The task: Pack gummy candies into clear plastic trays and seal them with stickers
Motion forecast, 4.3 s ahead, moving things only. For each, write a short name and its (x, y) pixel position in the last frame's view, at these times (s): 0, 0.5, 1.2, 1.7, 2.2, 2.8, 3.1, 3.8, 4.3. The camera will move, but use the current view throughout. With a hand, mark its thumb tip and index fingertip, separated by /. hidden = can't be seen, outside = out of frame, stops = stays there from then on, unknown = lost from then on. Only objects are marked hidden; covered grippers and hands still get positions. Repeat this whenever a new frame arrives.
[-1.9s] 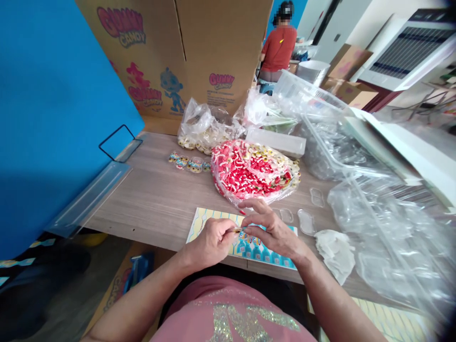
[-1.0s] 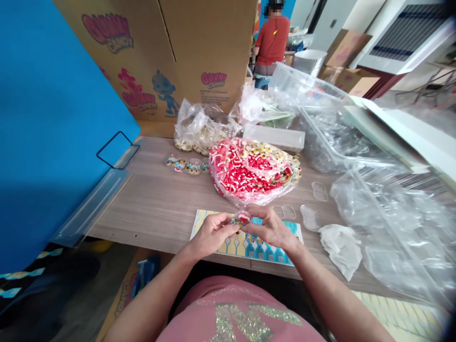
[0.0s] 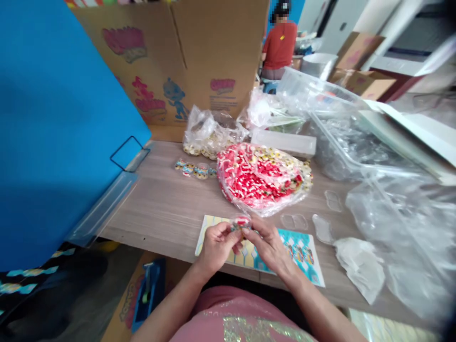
sticker-sealed gummy candy pack: (241, 225) (241, 228) (190, 166) stops
clear plastic tray: (294, 221) (294, 221) (300, 220) (288, 257) (264, 237) (258, 230) (265, 237) (271, 234) (263, 236)
red and white teeth gummy: hidden hidden hidden hidden hidden (263, 215) (263, 224) (266, 224) (257, 226)
left hand: (249, 232)/(243, 237) (247, 237)/(248, 234) (193, 166)/(189, 160) (285, 233)/(306, 248) (266, 241)/(263, 218) (252, 205)/(262, 207) (261, 214)/(268, 219) (270, 220)/(265, 220) (263, 224)/(260, 224)
right hand: (247, 231)/(245, 244) (243, 231)/(243, 240) (310, 228)/(304, 230) (297, 268)/(288, 262) (290, 190)/(286, 192) (267, 214)/(268, 218) (266, 222)/(261, 215) unknown

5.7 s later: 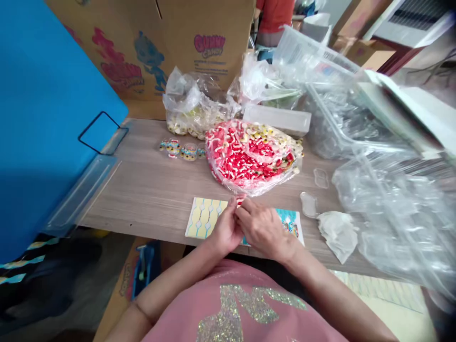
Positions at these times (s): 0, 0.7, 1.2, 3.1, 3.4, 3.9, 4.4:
clear plastic tray: (238, 208) (232, 213) (234, 216) (223, 220) (224, 223) stops
clear plastic tray lid: (309, 204) (309, 204) (309, 204) (309, 204) (309, 204) (309, 204) (288, 191)
red and white teeth gummy: (240, 201) (231, 202) (232, 204) (223, 212) stops
yellow eyeball gummy: hidden (230, 218) (229, 220) (219, 224) stops
yellow eyeball gummy: hidden hidden (237, 223) (226, 223) (226, 227) stops
crumpled white tissue: (338, 234) (338, 234) (338, 234) (339, 222) (340, 222) (340, 229) (340, 237)
left hand: (237, 197)/(243, 197) (226, 197)/(232, 198) (227, 198)/(235, 200) (220, 208)/(227, 205) (219, 209)/(228, 208) (226, 211)/(231, 210) (224, 210)/(229, 209)
right hand: (244, 218)/(239, 219) (239, 218)/(230, 218) (242, 216)/(233, 218) (336, 225)/(333, 223) (340, 222)/(337, 230) (317, 207)/(317, 208) (305, 201)/(298, 195)

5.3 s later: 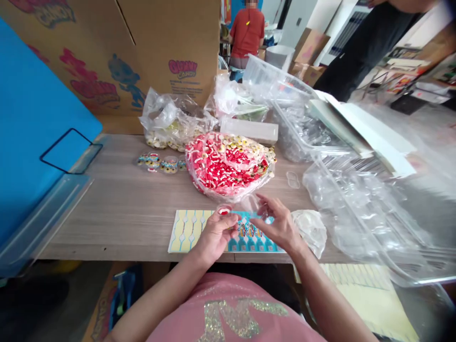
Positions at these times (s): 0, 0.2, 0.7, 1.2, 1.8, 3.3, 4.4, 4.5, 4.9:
clear plastic tray: (224, 218) (220, 215) (216, 215) (215, 214) (215, 217) (212, 215) (239, 205) stops
clear plastic tray lid: (249, 204) (234, 214) (229, 220) (235, 224) (228, 227) (218, 214) (249, 198) (250, 197) (253, 197)
red and white teeth gummy: (224, 211) (219, 208) (216, 210) (213, 209) (215, 211) (212, 210) (239, 202) stops
left hand: (238, 217)/(231, 210) (237, 215)/(227, 209) (229, 218)/(224, 211) (230, 218)/(222, 206) (231, 222)/(224, 210) (227, 223)/(215, 208) (254, 213)/(242, 203) (253, 213)/(242, 202) (258, 211)/(243, 200)
right hand: (254, 216)/(255, 195) (237, 227)/(238, 201) (227, 244)/(228, 192) (224, 238)/(226, 202) (218, 249)/(223, 203) (232, 223)/(228, 202) (258, 213)/(245, 191) (261, 210)/(249, 190) (257, 212)/(253, 186)

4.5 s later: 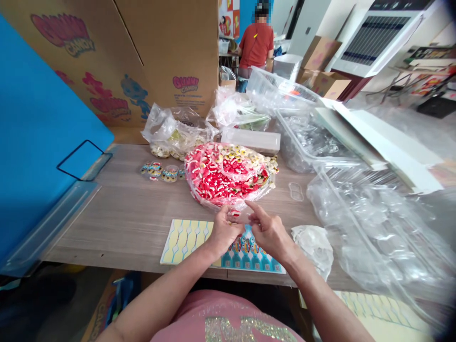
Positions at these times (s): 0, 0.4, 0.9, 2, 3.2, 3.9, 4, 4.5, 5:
clear plastic tray: (234, 217) (236, 218) (225, 216) (228, 209) (223, 212) (224, 208) (226, 208) (232, 211) (217, 226)
clear plastic tray lid: (242, 212) (246, 211) (232, 214) (242, 205) hidden (231, 206) (233, 206) (241, 203) (244, 223)
red and white teeth gummy: (234, 214) (236, 213) (225, 212) (228, 205) (223, 208) (224, 204) (226, 205) (232, 208) (220, 216)
yellow eyeball gummy: hidden (235, 224) hidden hidden hidden hidden hidden hidden (212, 229)
left hand: (248, 227)/(237, 215) (253, 225)/(239, 213) (242, 224)/(228, 212) (242, 218)/(230, 203) (241, 221)/(228, 206) (236, 219)/(228, 204) (237, 219)/(229, 204) (243, 218)/(240, 209) (225, 211)/(226, 206)
right hand: (258, 224)/(246, 202) (253, 226)/(250, 198) (243, 231)/(235, 203) (254, 216)/(248, 189) unknown

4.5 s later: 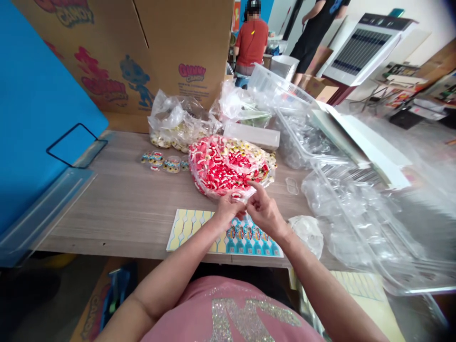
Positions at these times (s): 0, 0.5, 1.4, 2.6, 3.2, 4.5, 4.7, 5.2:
clear plastic tray: (237, 200) (224, 214) (230, 207) (230, 207) (229, 209) (222, 211) stops
clear plastic tray lid: (246, 194) (247, 213) (245, 214) (249, 216) (248, 215) (235, 215) stops
red and white teeth gummy: (237, 198) (227, 205) (229, 201) (229, 201) (228, 202) (221, 206) (220, 206) (218, 208)
left hand: (249, 207)/(244, 199) (233, 200)/(231, 196) (246, 211)/(240, 205) (248, 214)/(242, 208) (249, 214)/(242, 211) (239, 218)/(232, 213) stops
right hand: (249, 204)/(244, 184) (245, 225)/(249, 202) (240, 232)/(246, 192) (245, 237)/(243, 196) (245, 238)/(242, 196) (229, 242)/(239, 195) (228, 243)/(237, 196) (228, 245)/(235, 197)

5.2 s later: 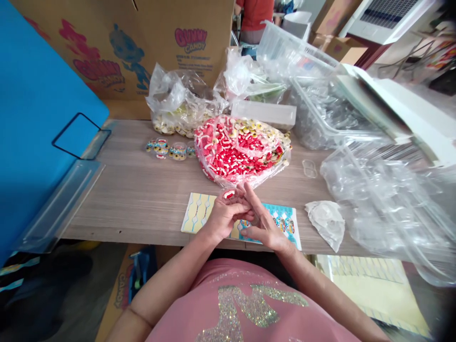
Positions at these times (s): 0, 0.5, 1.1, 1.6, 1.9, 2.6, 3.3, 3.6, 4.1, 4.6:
clear plastic tray: (231, 200) (231, 200) (233, 198) (233, 198) (232, 199) (230, 198) (243, 200) (242, 192) (234, 191) (236, 204)
clear plastic tray lid: (244, 202) (243, 202) (247, 199) (246, 198) (244, 200) (244, 197) (251, 197) (249, 192) (251, 205) (241, 202)
red and white teeth gummy: (229, 195) (229, 194) (232, 193) (232, 193) (231, 195) (229, 192) (243, 196) (242, 189) (233, 185) (236, 195)
left hand: (253, 207)/(246, 197) (247, 208)/(241, 194) (254, 205)/(247, 193) (254, 205)/(246, 195) (253, 205)/(245, 196) (247, 205)/(236, 189) (256, 211)/(248, 196) (253, 203)/(247, 188) (248, 199)/(242, 188) (222, 185)/(241, 192)
right hand: (241, 232)/(247, 183) (243, 232)/(247, 183) (248, 232)/(249, 183) (248, 233)/(249, 184) (246, 233)/(248, 185) (251, 212)/(248, 187) (258, 213)/(246, 188) (257, 204)/(246, 184) (280, 189)/(275, 179) (256, 197)/(249, 193)

